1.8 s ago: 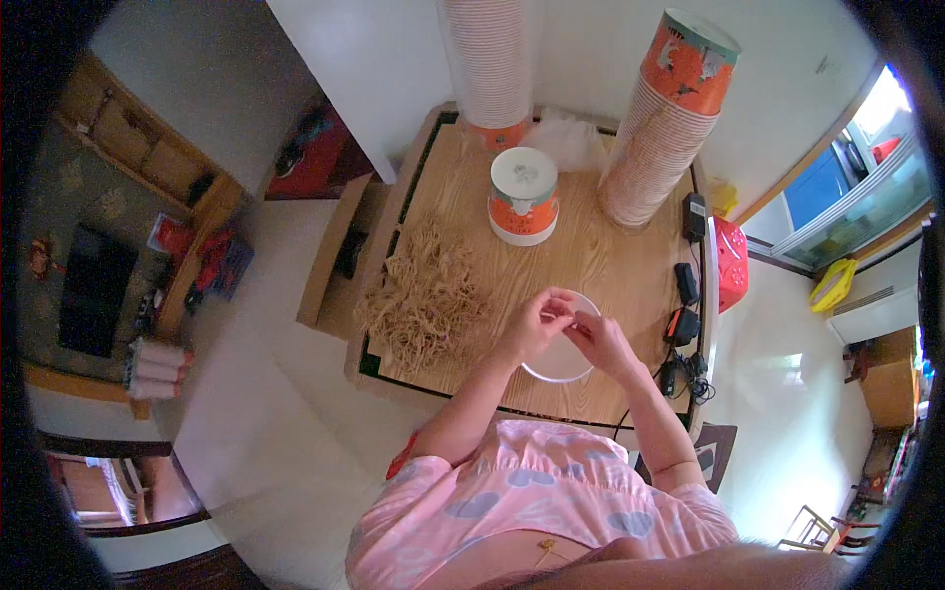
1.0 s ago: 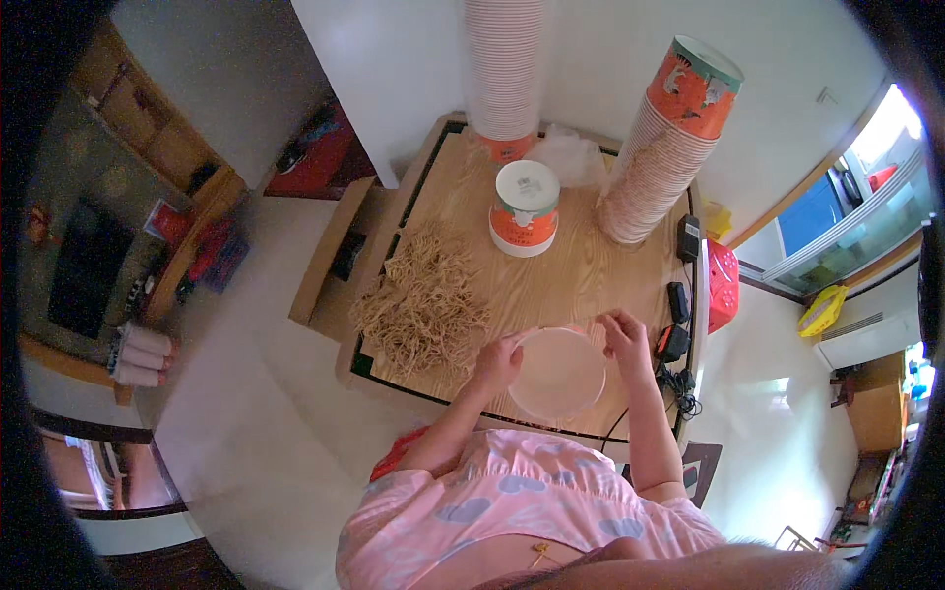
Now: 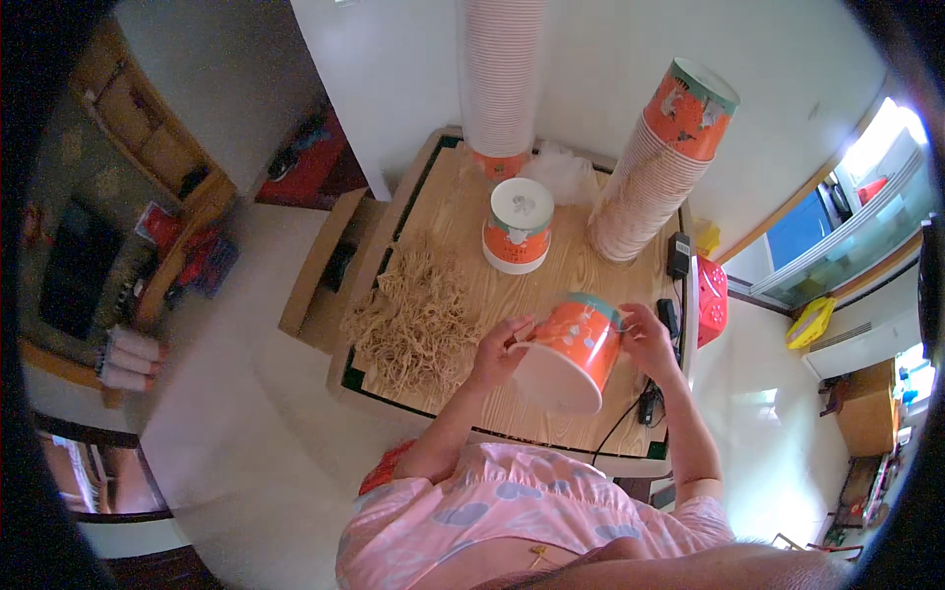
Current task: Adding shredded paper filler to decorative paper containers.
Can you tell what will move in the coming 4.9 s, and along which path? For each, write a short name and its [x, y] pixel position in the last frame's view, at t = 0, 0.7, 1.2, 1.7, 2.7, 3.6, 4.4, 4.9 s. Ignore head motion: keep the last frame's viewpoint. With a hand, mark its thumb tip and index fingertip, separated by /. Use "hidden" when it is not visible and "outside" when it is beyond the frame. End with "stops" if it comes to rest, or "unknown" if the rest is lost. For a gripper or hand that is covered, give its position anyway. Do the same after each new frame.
orange paper bucket with green band: [570, 351] [759, 78] [718, 76] [699, 91] [691, 107] stops
left hand: [527, 345]/[529, 321] [534, 349]/[529, 328] [528, 356]/[526, 335] [529, 353]/[526, 334] [528, 354]/[526, 334] [514, 307]/[510, 297] [480, 248]/[478, 249] [475, 246]/[474, 250]
right hand: [621, 335]/[622, 312] [820, 108]/[818, 91] [774, 95]/[771, 78] [756, 102]/[751, 86] [753, 134]/[737, 93] [616, 227]/[619, 217] [562, 207]/[564, 200] [551, 241]/[549, 247]

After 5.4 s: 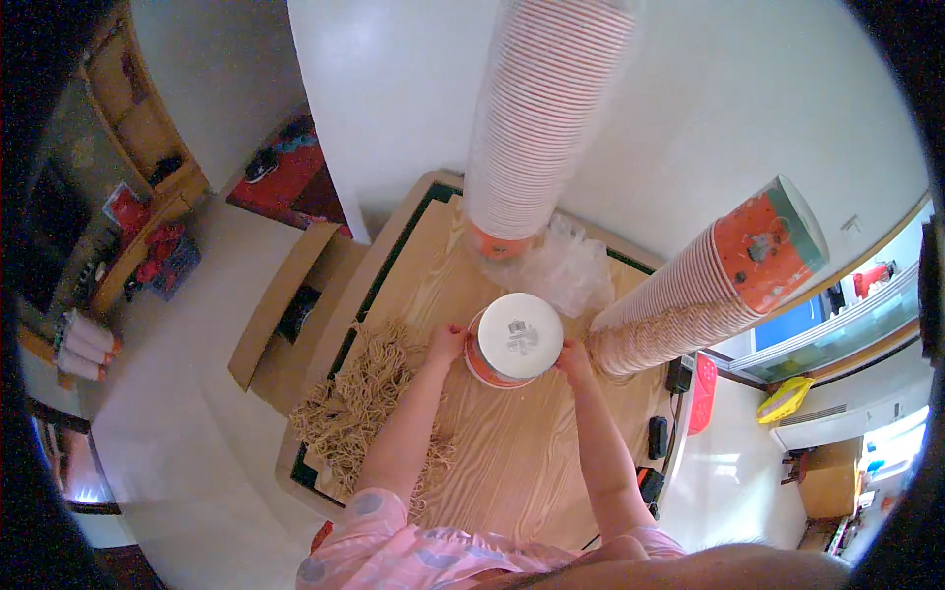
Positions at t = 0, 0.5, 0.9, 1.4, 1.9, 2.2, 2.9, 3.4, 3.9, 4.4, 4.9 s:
orange paper bucket with green band: [514, 339] [530, 312] [515, 476] [502, 576] [509, 571] [516, 541] [530, 526] stops
piece of tan paper twine: hidden hidden hidden hidden hidden hidden hidden hidden [480, 550] [501, 546] [524, 553]
left hand: [462, 330]/[461, 335] [463, 314]/[456, 319] [463, 385]/[467, 380] [451, 495]/[446, 480] [456, 527]/[446, 515] [421, 491]/[419, 489] [377, 399]/[375, 398] [442, 511]/[435, 509] [474, 555]/[472, 551] [464, 548]/[461, 545] [524, 559]/[528, 537]
right hand: [547, 342]/[543, 344] [562, 333]/[555, 331] [593, 423]/[591, 416] [558, 538]/[564, 536] [572, 514]/[591, 504] [569, 502]/[579, 490] [583, 493]/[587, 488] [540, 528]/[523, 516] [493, 549]/[485, 548] [539, 545]/[539, 543] [523, 549]/[523, 549]

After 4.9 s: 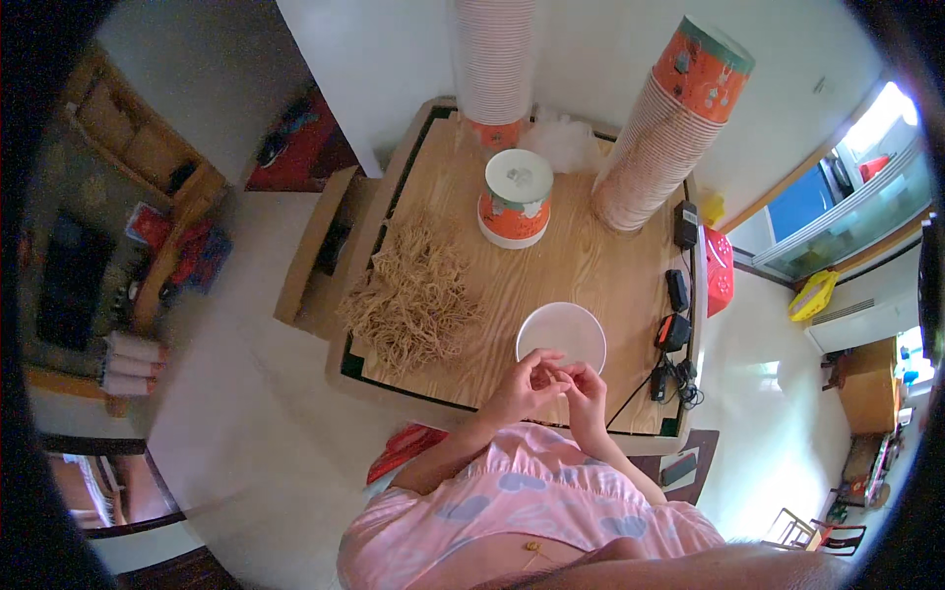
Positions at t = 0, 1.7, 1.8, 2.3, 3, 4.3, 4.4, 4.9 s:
orange paper bucket with green band: [560, 342] [543, 364] [533, 364] [531, 364] [531, 364] [541, 394] stops
piece of tan paper twine: [561, 379] [564, 348] [564, 344] [563, 349] [566, 344] [562, 348] [565, 346] [558, 339]
left hand: [562, 385]/[562, 359] [560, 347]/[559, 347] [558, 344]/[559, 348] [559, 345]/[558, 347] [560, 344]/[559, 343] [552, 348]/[546, 339] [555, 354]/[549, 347] [560, 342]/[557, 341]
right hand: [560, 375]/[561, 377] [585, 349]/[583, 332] [574, 365]/[573, 344] [573, 365]/[573, 346] [581, 341]/[573, 338] [576, 334]/[575, 334] stops

